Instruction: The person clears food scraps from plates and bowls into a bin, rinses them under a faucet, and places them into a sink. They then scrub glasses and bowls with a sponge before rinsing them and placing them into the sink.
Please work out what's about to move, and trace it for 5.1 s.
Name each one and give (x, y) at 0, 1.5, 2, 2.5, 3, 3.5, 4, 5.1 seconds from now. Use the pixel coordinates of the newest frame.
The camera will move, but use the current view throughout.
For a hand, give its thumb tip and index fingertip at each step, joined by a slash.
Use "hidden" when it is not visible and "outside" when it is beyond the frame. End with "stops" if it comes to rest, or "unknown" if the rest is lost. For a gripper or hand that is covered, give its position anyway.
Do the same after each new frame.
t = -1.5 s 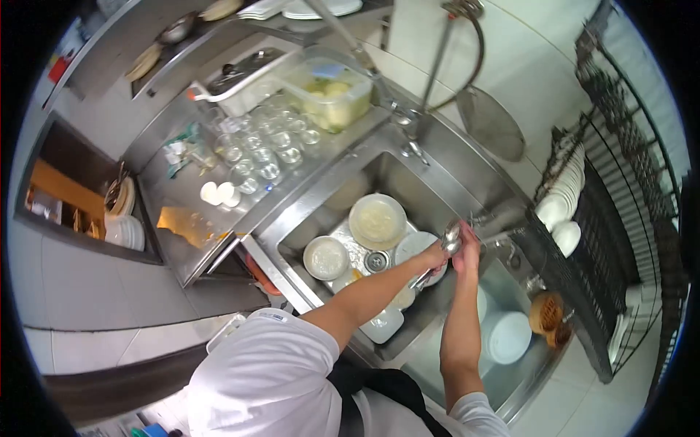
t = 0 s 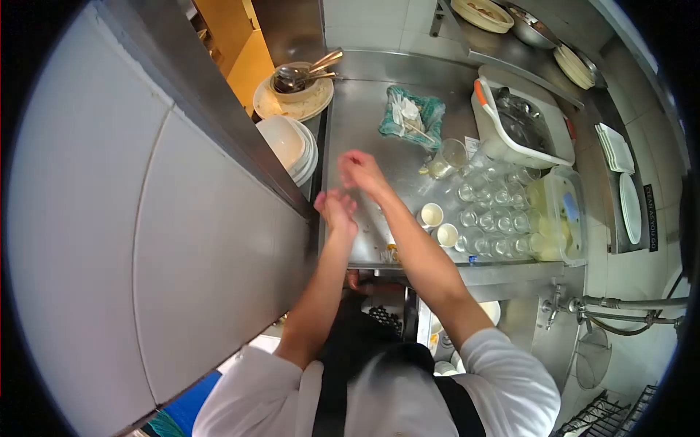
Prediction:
stack of square white dishes: (278, 144) (294, 146) (348, 170) (361, 195) (368, 206) (376, 211) (379, 215) (474, 363)
round white bowl: (295, 151) (306, 152) (352, 176) (366, 200) (370, 209) stops
round white bowl: hidden (310, 157) (352, 180) (366, 203) (371, 210) stops
shallow white plate: hidden (316, 159) (356, 183) (369, 205) (374, 212) stops
left hand: (335, 190)/(325, 192) (321, 194)/(323, 181) (322, 197)/(329, 181) (331, 189)/(343, 185) (338, 190)/(340, 178) (355, 188)/(344, 178) (381, 191)/(360, 187) (462, 350)/(462, 336)
right hand: (341, 160)/(339, 160) (337, 168)/(329, 158) (377, 201)/(371, 187) (387, 230)/(385, 214) (392, 234)/(396, 221) (394, 228)/(409, 215) (395, 222)/(414, 217) (472, 361)/(475, 350)

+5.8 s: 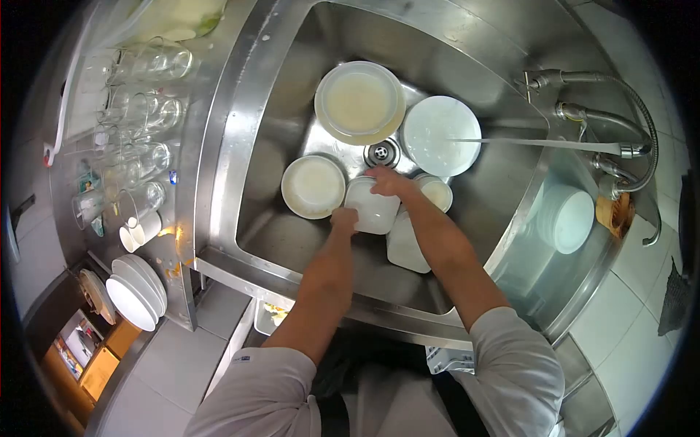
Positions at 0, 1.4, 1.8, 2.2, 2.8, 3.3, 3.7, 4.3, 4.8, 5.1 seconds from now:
round white bowl: (132, 300) (131, 301) (101, 354) (316, 233) (484, 140) (403, 119) (366, 120) (355, 103) (458, 133) (491, 155)
round white bowl: (140, 292) (135, 289) (105, 336) (323, 219) (485, 150) (469, 135) (470, 131) (459, 165) (421, 225) (431, 228)
left hand: (355, 215)/(350, 214) (138, 301)/(134, 301) (92, 341)/(91, 331) (257, 176)/(251, 168) (463, 116)/(457, 115) (384, 117)/(381, 109) (355, 137)/(343, 127) (353, 135)/(359, 128) (435, 102)/(437, 92) (509, 135)/(517, 134)
right hand: (375, 191)/(366, 174) (140, 311)/(128, 281) (123, 362)/(105, 324) (417, 273)/(415, 203) (538, 148)/(528, 145) (502, 149)/(500, 128) (503, 151)/(510, 124) (457, 192)/(432, 185) (436, 260)/(428, 241) (441, 264)/(432, 244)

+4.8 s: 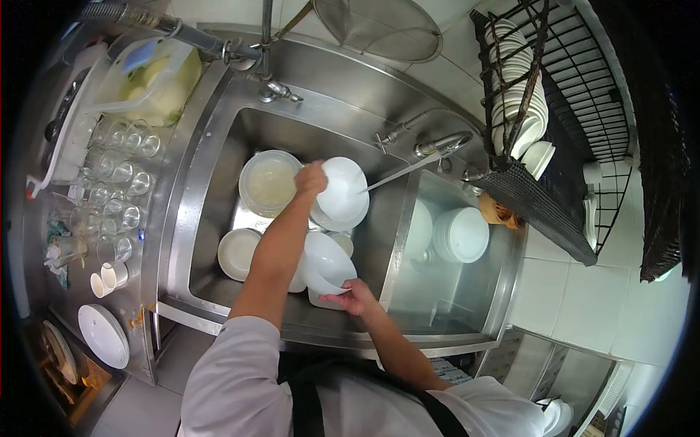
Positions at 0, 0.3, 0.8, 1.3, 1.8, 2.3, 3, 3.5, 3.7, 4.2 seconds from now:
round white bowl: (340, 190) (364, 197) (320, 179) (308, 214) (331, 232) (348, 192) (257, 226) hidden hidden hidden
round white bowl: (326, 263) (334, 263) (328, 240) (315, 226) (331, 236) (349, 194) (258, 229) hidden hidden hidden
left hand: (321, 172)/(322, 165) (373, 180)/(381, 178) (287, 181)/(290, 166) (287, 222)/(290, 211) (290, 220)/(294, 228) (241, 228)/(240, 230) (234, 231)/(245, 228) (247, 227)/(250, 226) (253, 230)/(253, 228) (230, 236)/(230, 233)
right hand: (342, 283)/(335, 275) (346, 285)/(338, 276) (346, 257)/(356, 233) (341, 240)/(346, 209) (348, 255)/(351, 234) (366, 207)/(365, 194) (275, 222)/(275, 204) (257, 229)/(256, 229) (257, 225)/(254, 224) (210, 215)/(211, 204)

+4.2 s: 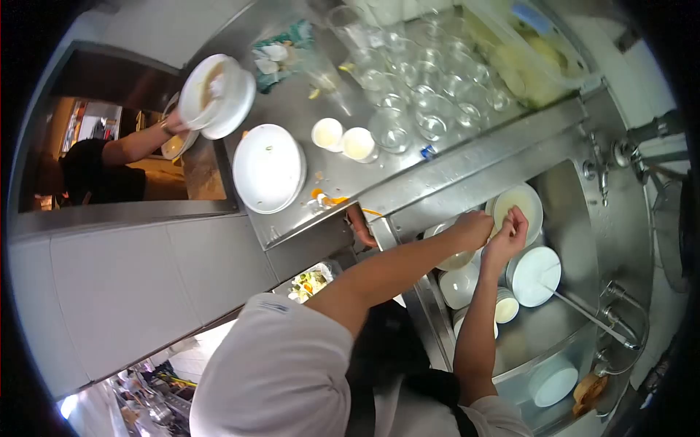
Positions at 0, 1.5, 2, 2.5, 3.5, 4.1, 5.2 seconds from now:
shallow white plate: (268, 168) (545, 287) (539, 242) (502, 216) stops
shallow white plate: (273, 170) (542, 288) (509, 229) hidden hidden hidden hidden
large sauce-stained white plate: (178, 131) (178, 131) (178, 131) (178, 131) (211, 116) (207, 139) (228, 151)
beige clay pot: hidden hidden hidden (196, 102) (178, 110) (173, 135) (144, 144)
bunch of metal ladles and serving spoons: hidden hidden hidden (195, 95) (183, 96) (178, 124) (174, 150)
stacked white soup bowls on a plate: (215, 95) (215, 95) (215, 95) (215, 95) (287, 106) (229, 94) (229, 94)
left hand: (484, 235)/(484, 232) (532, 275)/(528, 267) (498, 223)/(489, 223) (521, 232)/(520, 239) (221, 136)/(224, 126) (220, 168)/(220, 153) (210, 217)/(226, 182)
right hand: (507, 216)/(513, 208) (547, 313)/(547, 308) (548, 262)/(554, 259) (521, 240)/(525, 238) (291, 102)/(303, 93) (222, 110)/(222, 68) (200, 125)/(229, 107)

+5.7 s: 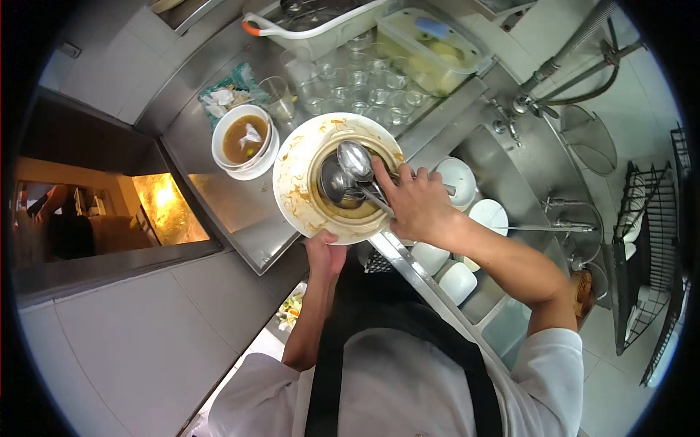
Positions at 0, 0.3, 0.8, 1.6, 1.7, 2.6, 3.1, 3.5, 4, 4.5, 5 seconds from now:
large sauce-stained white plate: (338, 178) (359, 176) (403, 180) (429, 199) (427, 197) (426, 192) (424, 192) (427, 194) (416, 173) (416, 170) (424, 168)
beige clay pot: (352, 180) (370, 177) (416, 188) (456, 207) (448, 205) (441, 204) (440, 203) (443, 208) (446, 181) (446, 179) (453, 179)
bunch of metal ladles and serving spoons: (366, 178) (385, 178) (472, 181) (517, 243) (513, 244) (526, 244) (524, 245) (519, 237) (515, 224) (516, 210) (509, 225)
left hand: (331, 237)/(332, 205) (346, 229)/(344, 196) (381, 225)/(387, 197) (391, 250)/(399, 223) (388, 248)/(396, 226) (398, 241)/(400, 209) (397, 244)/(396, 211) (398, 245)/(396, 210) (377, 226)/(384, 201) (375, 224)/(382, 199) (382, 221)/(388, 193)
right hand: (399, 223)/(386, 162) (417, 211)/(412, 181) (486, 221)/(484, 199) (514, 239)/(509, 244) (512, 243)/(505, 243) (513, 232)/(515, 232) (517, 237)/(514, 241) (523, 227)/(517, 232) (526, 218)/(519, 217) (510, 220)/(512, 222) (500, 229)/(502, 235)

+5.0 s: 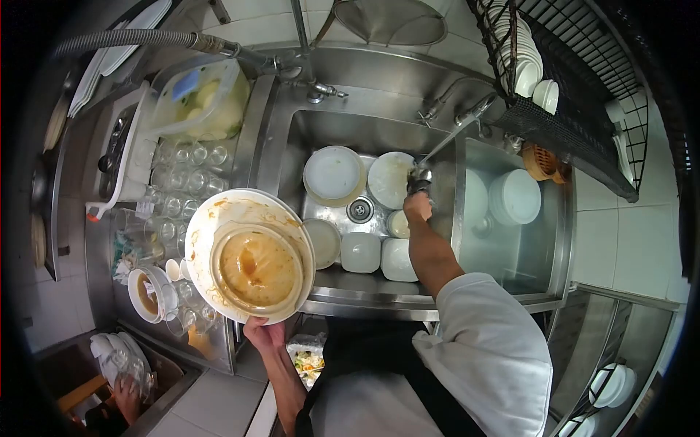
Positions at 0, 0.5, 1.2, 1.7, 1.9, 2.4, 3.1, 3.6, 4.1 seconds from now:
large sauce-stained white plate: (250, 256) (249, 255) (245, 260) (207, 316) (195, 319) (193, 291) (286, 247) (286, 250) (282, 252)
beige clay pot: (258, 269) (258, 268) (257, 272) (223, 323) (213, 331) (194, 319) (423, 161) (407, 154) (415, 160)
bunch of metal ladles and serving spoons: (419, 182) (420, 165) (417, 163) (123, 164) (94, 181) hidden hidden hidden hidden
left hand: (262, 321)/(255, 288) (261, 321)/(257, 289) (257, 326)/(252, 292) (235, 370)/(220, 340) (225, 370)/(211, 344) (214, 346)/(203, 318) (280, 310)/(277, 269) (285, 318)/(280, 278) (281, 322)/(278, 281)
right hand: (412, 195)/(420, 196) (406, 169)/(406, 174) (402, 177)/(407, 182) (115, 179)/(121, 187) (86, 143)/(101, 145) (179, 312)/(168, 287) (435, 179)/(435, 167) (419, 167)/(412, 166) (430, 161)/(439, 157)

